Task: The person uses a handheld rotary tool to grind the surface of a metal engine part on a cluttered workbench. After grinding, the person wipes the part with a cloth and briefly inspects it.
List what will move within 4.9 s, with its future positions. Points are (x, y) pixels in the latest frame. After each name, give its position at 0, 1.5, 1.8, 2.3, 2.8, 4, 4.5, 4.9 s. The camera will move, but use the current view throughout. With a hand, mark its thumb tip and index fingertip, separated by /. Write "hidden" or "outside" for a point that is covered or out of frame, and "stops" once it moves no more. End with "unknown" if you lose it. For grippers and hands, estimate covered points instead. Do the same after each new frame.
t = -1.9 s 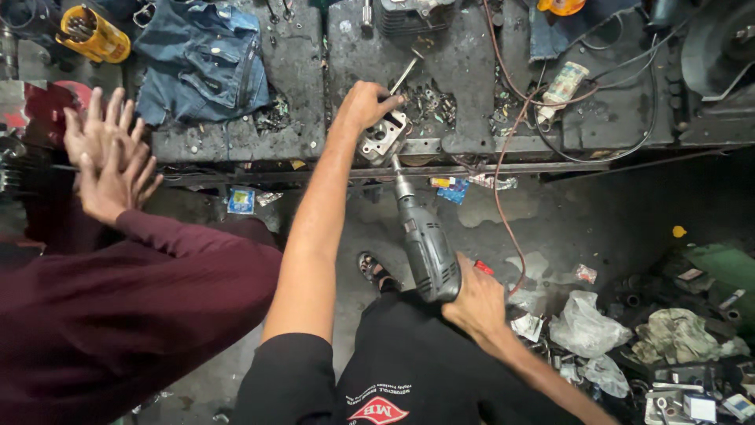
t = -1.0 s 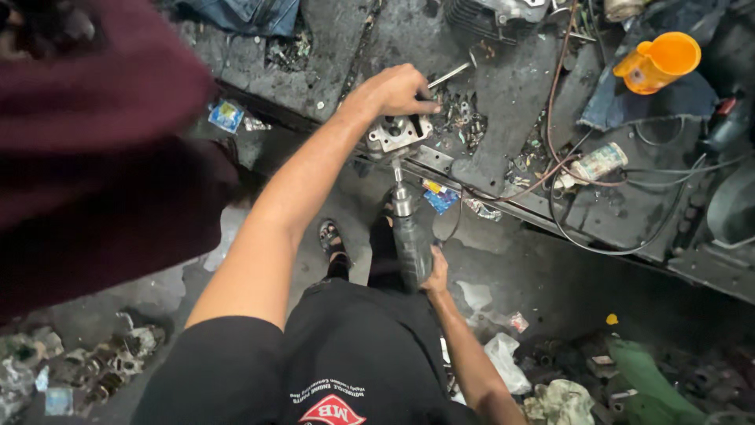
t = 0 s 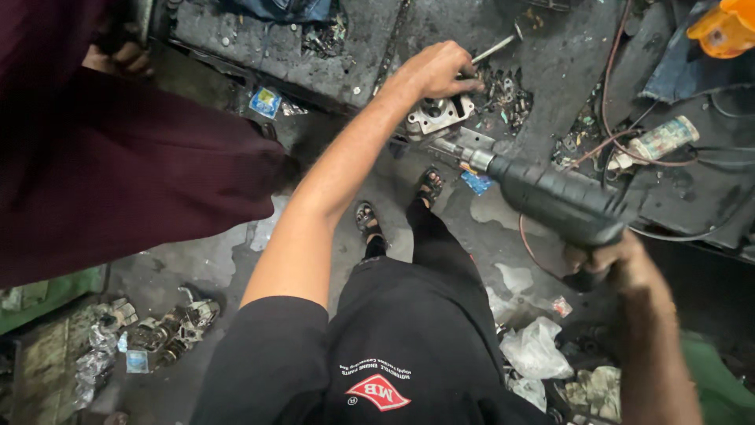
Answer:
grey corded electric drill: (551, 198) (468, 228) (457, 222) (462, 226) (525, 210) (571, 261) (542, 253) (509, 255)
small grimy metal cylinder head: (440, 111) (434, 100) (433, 99) (440, 93) (439, 94) (449, 74) (413, 111) (427, 110)
left hand: (478, 88)/(472, 78) (473, 72)/(461, 62) (473, 70)/(462, 61) (475, 65)/(464, 54) (475, 65)/(464, 55) (432, 93)/(435, 70) (370, 124)/(383, 110) (390, 146)/(418, 107)
right hand: (601, 264)/(574, 245) (471, 281)/(490, 238) (458, 255)/(478, 221) (456, 275)/(482, 233) (554, 283)/(545, 216) (562, 327)/(565, 296) (540, 315)/(535, 287) (510, 319)/(511, 287)

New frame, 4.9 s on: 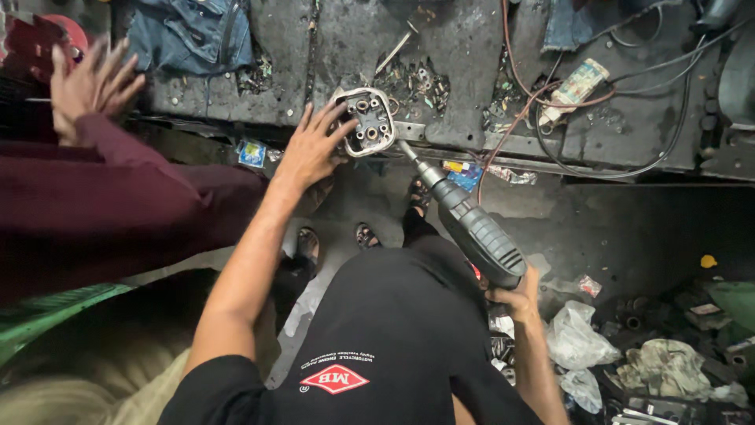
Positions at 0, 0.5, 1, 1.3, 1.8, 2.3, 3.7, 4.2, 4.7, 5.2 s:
grey corded electric drill: (477, 234) (469, 240) (469, 230) (466, 213) (509, 179) (503, 225) (470, 172) (455, 159) (449, 156) (518, 177)
small grimy metal cylinder head: (365, 122) (377, 106) (379, 109) (380, 108) (378, 109) (374, 103) (362, 106) (361, 105) (360, 101) (358, 93)
left hand: (343, 162)/(354, 121) (360, 125)/(368, 90) (359, 130)/(369, 95) (355, 127)/(370, 96) (365, 128)/(372, 100) (356, 129)/(368, 99) (373, 145)/(326, 81) (372, 146)/(336, 83) (374, 145)/(346, 83) (388, 131)/(345, 65)
right hand: (492, 294)/(487, 265) (485, 300)/(480, 267) (481, 290)/(474, 259) (477, 278)/(467, 253) (546, 239)/(520, 213) (531, 297)/(513, 252) (513, 224)/(493, 175) (496, 206)/(476, 136) (497, 193)/(467, 124) (550, 235)/(548, 187)

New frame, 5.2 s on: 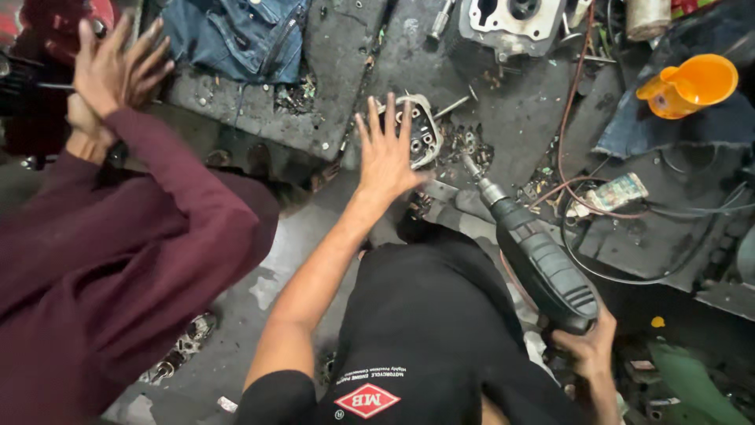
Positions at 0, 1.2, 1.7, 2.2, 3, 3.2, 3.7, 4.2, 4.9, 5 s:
grey corded electric drill: (540, 264) (507, 252) (494, 236) (494, 249) (514, 256) (529, 257) (488, 240) (531, 262) (571, 282) (576, 277)
small grimy metal cylinder head: (410, 132) (396, 134) (377, 113) (381, 124) (385, 121) (382, 115) (381, 101) (385, 102) (411, 119) (415, 122)
left hand: (428, 177)/(408, 102) (406, 86)/(411, 73) (403, 90)/(418, 82) (409, 94)/(423, 86) (408, 89)/(422, 85) (411, 92)/(426, 83) (413, 95)/(425, 86) (415, 92)/(428, 84) (392, 120)/(391, 102) (406, 133)/(404, 117)
right hand: (554, 331)/(564, 283) (536, 319)/(525, 280) (515, 298)/(522, 228) (527, 318)/(528, 254) (538, 327)/(530, 297) (547, 321)/(545, 300) (501, 281)/(518, 222) (531, 326)/(526, 306) (568, 366)/(561, 312) (571, 359)/(561, 300)

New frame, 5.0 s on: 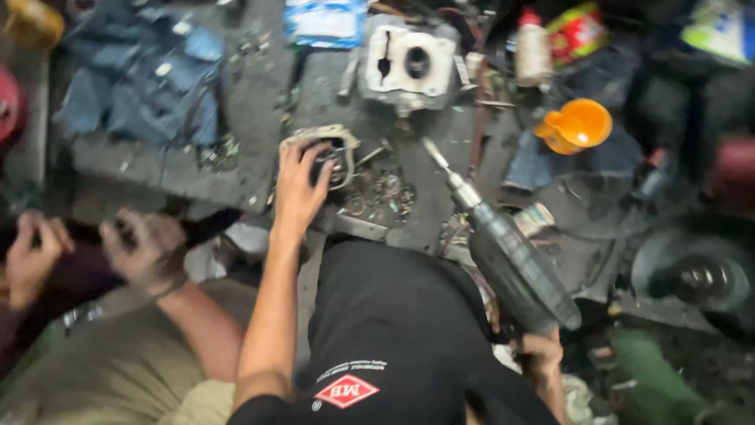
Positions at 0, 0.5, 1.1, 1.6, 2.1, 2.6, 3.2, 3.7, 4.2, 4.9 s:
grey corded electric drill: (517, 267) (480, 247) (450, 250) (449, 250) (490, 253) (574, 203) (713, 45) (719, 35) (711, 40) (711, 40)
small grimy metal cylinder head: (324, 158) (347, 170) (347, 170) (347, 170) (347, 170) (347, 170) (347, 170) (347, 170) (347, 170) (370, 175)
left hand: (332, 162)/(327, 146) (437, 184)/(471, 184) (419, 168)/(445, 178) (434, 163)/(454, 187) (544, 187)/(547, 191) (499, 212)/(510, 178) (416, 234)/(431, 218) (322, 20)/(328, 22) (299, 19)/(315, 16) (320, 35)/(338, 20)
right hand: (524, 346)/(509, 290) (496, 304)/(521, 252) (488, 315)/(495, 260) (479, 322)/(485, 253) (495, 291)/(505, 239) (582, 231)/(570, 220) outside/(743, 31) (702, 62)/(752, 55) (524, 212)/(521, 184) (422, 265)/(409, 230)

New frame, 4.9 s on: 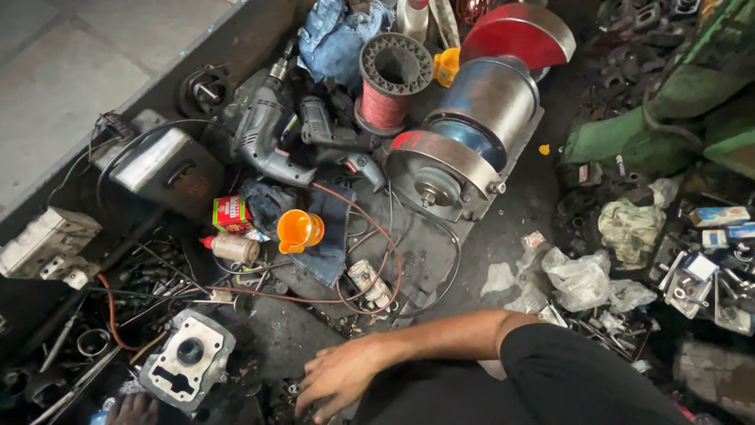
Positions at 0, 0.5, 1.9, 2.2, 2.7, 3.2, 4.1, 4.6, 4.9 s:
small grimy metal cylinder head: (247, 423) (259, 408) (246, 361) (244, 377) (249, 406) (260, 414) (260, 404) (261, 399) (258, 393)
steel engine valve: (254, 382) (254, 382) (254, 382) (254, 382) (254, 382) (254, 356) (254, 306) (266, 295) (259, 281)
left hand: (163, 393)/(163, 371) (193, 374)/(169, 363) (206, 402)/(236, 340) outside/(222, 366) (204, 357)/(191, 357) (215, 325)/(211, 332) (280, 390)/(218, 410) (282, 385)/(218, 406) (280, 393)/(215, 404)
right hand: (324, 424)/(297, 415) (288, 386)/(263, 367) (275, 318)/(267, 314) (282, 310)/(272, 308) (294, 309)/(291, 315) (277, 365)/(255, 365) (221, 319)/(216, 316) (241, 316)/(231, 310) (254, 306)/(240, 286)

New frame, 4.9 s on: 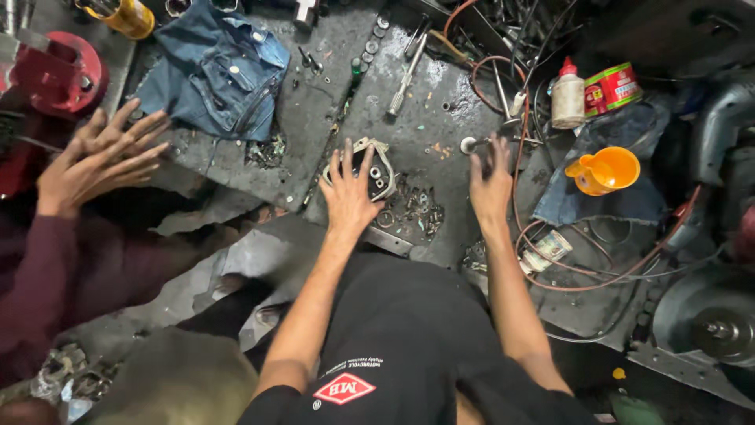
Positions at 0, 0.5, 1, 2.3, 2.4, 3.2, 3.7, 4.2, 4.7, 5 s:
small grimy metal cylinder head: (363, 171) (420, 157) (398, 148) stops
frayed blue-grey denim rag: (602, 189) (602, 189) (602, 189) (666, 182) (647, 191) (371, 188) (366, 188) (358, 192) (360, 199) (358, 201)
small dark-handled hand tool: hidden hidden hidden (336, 193) (332, 199) (339, 146) (489, 183) (447, 206) (425, 191) (423, 195)
left hand: (384, 206)/(368, 147) (431, 200)/(445, 147) (445, 44)/(458, 33) (334, 208)/(335, 191) (328, 212)/(333, 196) (362, 156)/(341, 143) (406, 181)/(409, 155) (388, 188)/(395, 167) (393, 151)/(394, 139) (391, 146)/(386, 139)
right hand: (475, 160)/(495, 137) (498, 220)/(502, 207) (491, 250)/(489, 239) (684, 202)/(705, 186) (651, 213)/(672, 190) (436, 151)/(438, 133) (471, 173)/(468, 175) (431, 204)/(442, 206) (407, 187)/(420, 197) (407, 193)/(417, 200)

